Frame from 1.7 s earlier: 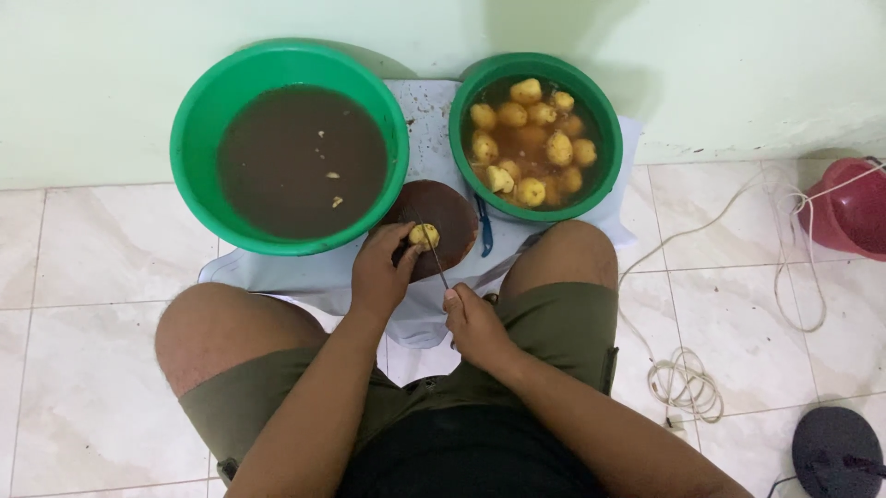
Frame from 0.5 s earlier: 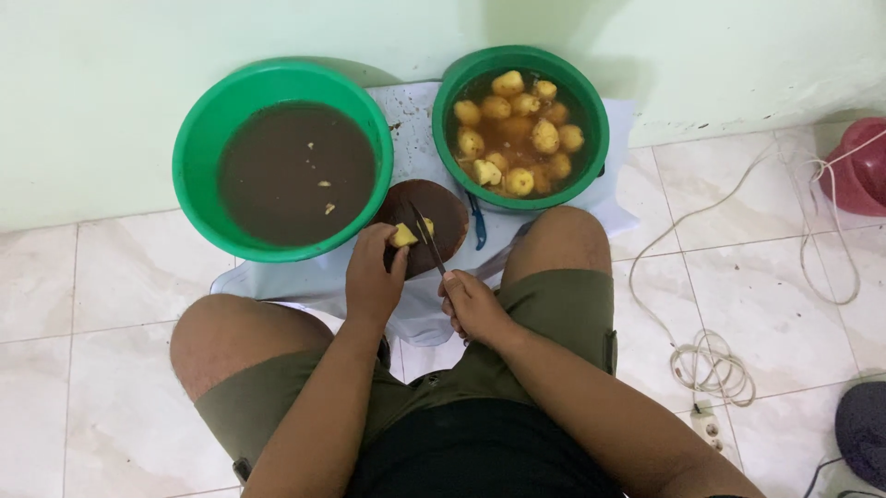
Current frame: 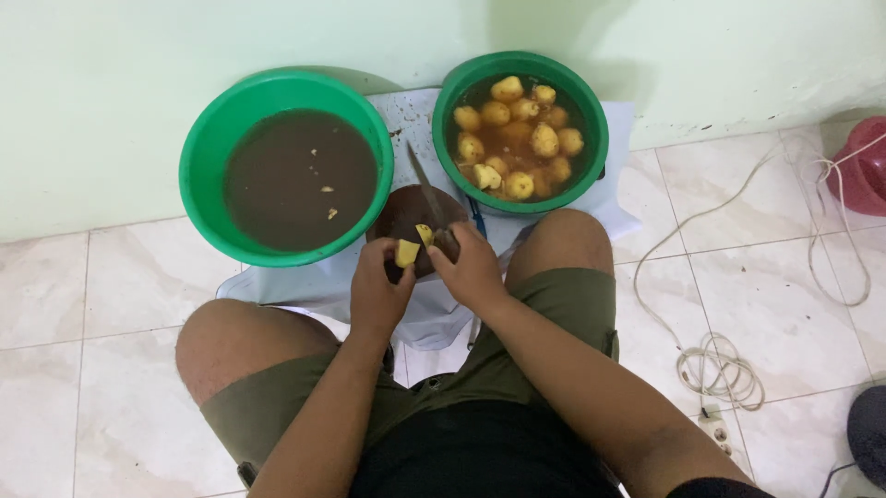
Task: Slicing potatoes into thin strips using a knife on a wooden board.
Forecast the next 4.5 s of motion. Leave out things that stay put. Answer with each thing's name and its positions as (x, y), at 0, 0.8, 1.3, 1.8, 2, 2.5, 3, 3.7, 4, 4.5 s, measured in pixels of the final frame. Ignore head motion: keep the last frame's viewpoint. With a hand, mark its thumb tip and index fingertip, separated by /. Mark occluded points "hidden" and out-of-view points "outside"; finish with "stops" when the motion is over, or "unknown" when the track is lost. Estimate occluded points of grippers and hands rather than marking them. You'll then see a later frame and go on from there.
kitchen knife with wooden handle: (433, 205) (437, 240) (440, 261) (424, 261) (424, 262) (425, 266) (428, 269) (436, 270) (445, 280) (448, 290)
peeled potato half: (425, 234) (501, 150) hidden hidden hidden hidden hidden hidden hidden hidden
left hand: (409, 266)/(395, 249) (404, 261)/(400, 237) (409, 250)/(402, 233) (410, 251)/(404, 237) (409, 252)/(403, 240) (409, 253)/(403, 239) (408, 252)/(403, 235) (406, 245)/(404, 227) (403, 253)/(400, 238) (407, 263)/(405, 248)
right hand: (433, 245)/(444, 237) (529, 144)/(519, 178) (455, 290)/(442, 259) (442, 294)/(427, 261) (445, 294)/(428, 262) (444, 297)/(430, 265) (448, 295)/(428, 265) (452, 305)/(437, 271) (458, 311)/(445, 279) (459, 319)/(447, 287)

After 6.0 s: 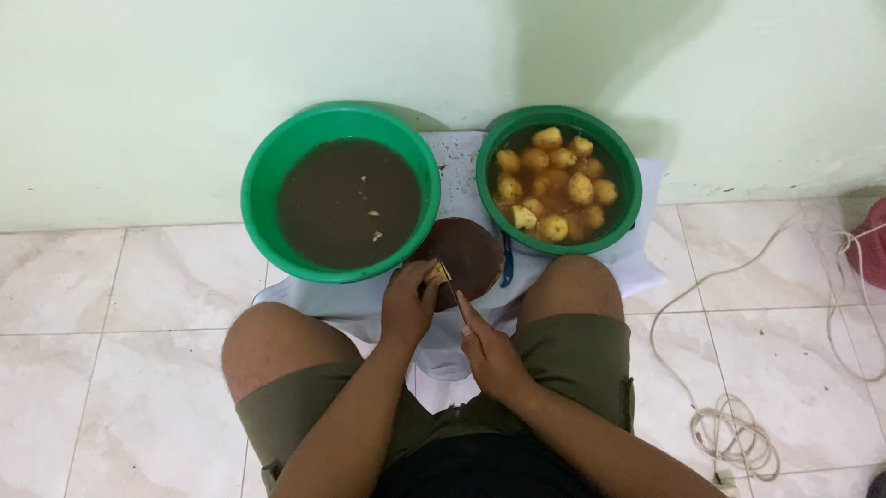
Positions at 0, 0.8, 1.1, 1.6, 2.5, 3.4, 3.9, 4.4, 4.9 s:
right hand: (472, 331)/(461, 297) (469, 331)/(455, 297) (468, 328)/(455, 293) (471, 320)/(456, 290) (467, 329)/(454, 295) (462, 319)/(450, 287) (478, 313)/(468, 285) (477, 319)/(468, 293) (468, 334)/(463, 299)

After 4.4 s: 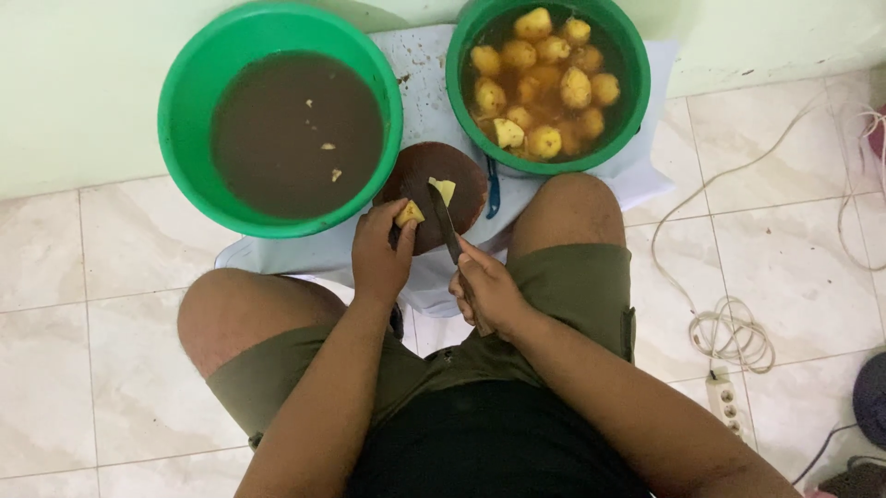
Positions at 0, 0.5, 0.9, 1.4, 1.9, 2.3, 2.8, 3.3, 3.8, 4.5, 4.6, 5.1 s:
kitchen knife with wooden handle: (451, 239) (443, 245) (467, 247) (466, 248) (478, 249) (462, 248) (434, 246) (433, 243) (434, 241) (443, 238) (437, 241) (434, 245)
left hand: (412, 221)/(406, 200) (416, 230)/(428, 197) (420, 222)/(424, 201) (425, 224)/(429, 194) (428, 220)/(421, 181) (404, 224)/(389, 195) (416, 231)/(410, 214) stops
right hand: (465, 260)/(454, 233) (456, 279)/(448, 241) (482, 287)/(474, 248) (483, 268)/(468, 239) (499, 263)/(485, 240) (476, 273)/(463, 244) (458, 288)/(439, 247) (455, 282)/(438, 243) (456, 277)/(437, 241) (463, 276)/(448, 237) (462, 284)/(443, 244) (458, 284)/(439, 246)

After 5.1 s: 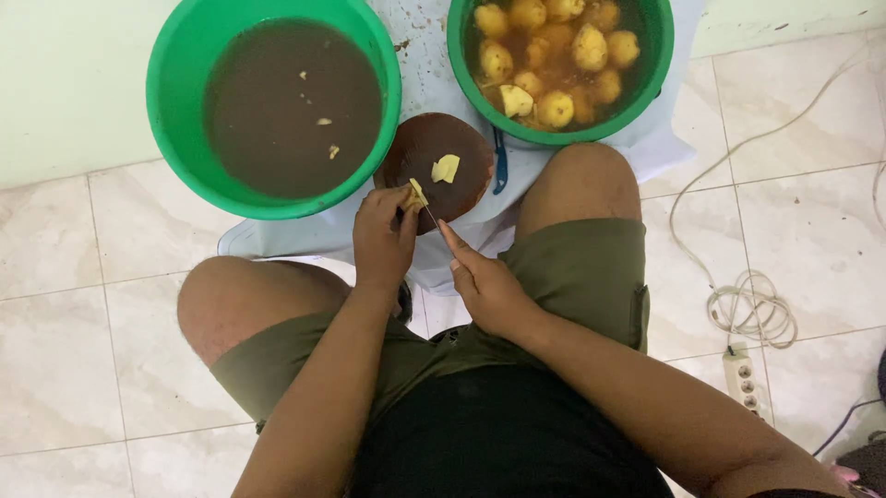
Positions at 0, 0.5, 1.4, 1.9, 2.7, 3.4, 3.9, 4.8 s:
right hand: (462, 263)/(441, 224) (458, 259)/(440, 221) (463, 262)/(446, 225) (462, 262)/(443, 222) (474, 277)/(456, 243) (464, 279)/(443, 238) (469, 282)/(447, 243) (470, 273)/(448, 239)

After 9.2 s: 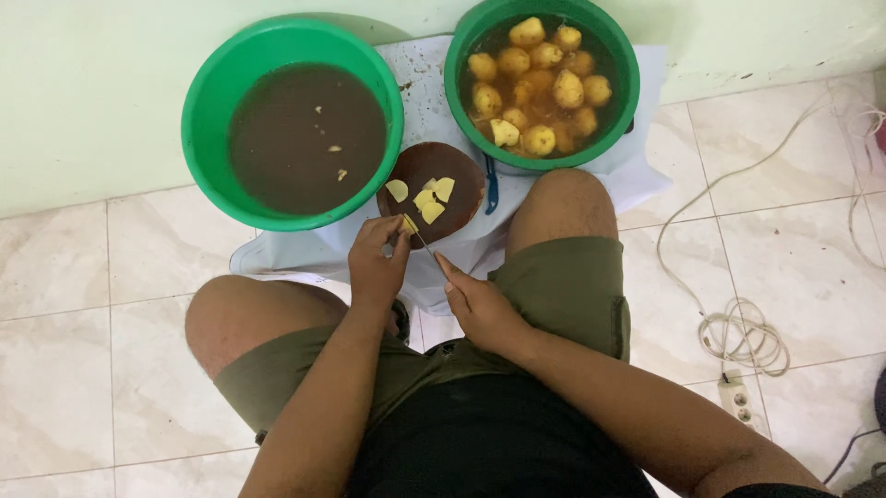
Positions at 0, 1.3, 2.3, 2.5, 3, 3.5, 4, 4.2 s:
kitchen knife with wooden handle: (429, 250) (429, 251) (430, 248) (442, 236) (429, 246) stops
right hand: (452, 282)/(432, 248) (454, 287)/(433, 255) (453, 278)/(436, 253) (458, 261)/(441, 235) (448, 275)/(431, 245) stops

